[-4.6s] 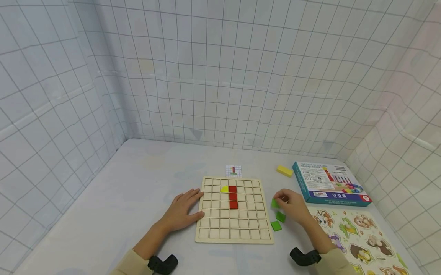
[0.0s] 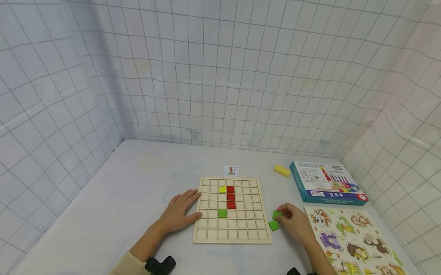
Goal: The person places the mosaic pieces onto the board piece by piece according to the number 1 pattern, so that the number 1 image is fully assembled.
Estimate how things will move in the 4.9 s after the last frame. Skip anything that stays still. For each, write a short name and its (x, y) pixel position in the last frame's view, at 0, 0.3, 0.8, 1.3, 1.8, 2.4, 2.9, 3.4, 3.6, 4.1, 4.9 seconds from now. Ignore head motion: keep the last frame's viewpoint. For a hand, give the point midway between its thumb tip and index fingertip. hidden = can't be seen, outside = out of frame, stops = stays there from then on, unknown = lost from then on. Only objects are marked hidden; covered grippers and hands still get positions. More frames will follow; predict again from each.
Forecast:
green square mosaic tile: (277, 215) (275, 214) (260, 210) (241, 210) (233, 213) stops
right hand: (270, 213) (269, 208) (254, 204) (235, 206) (227, 208) (226, 210) (225, 210) (228, 211) (232, 210) (247, 208) (265, 214)

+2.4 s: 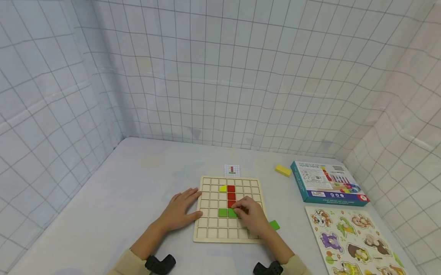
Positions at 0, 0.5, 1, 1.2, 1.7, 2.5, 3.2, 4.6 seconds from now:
right hand: (226, 209) (226, 209) (228, 210) (233, 209) (247, 208) (265, 213) (264, 222) (267, 220)

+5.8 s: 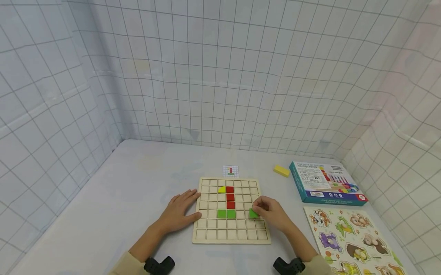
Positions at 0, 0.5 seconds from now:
green square mosaic tile: (254, 215) (244, 214)
right hand: (245, 207) (236, 207)

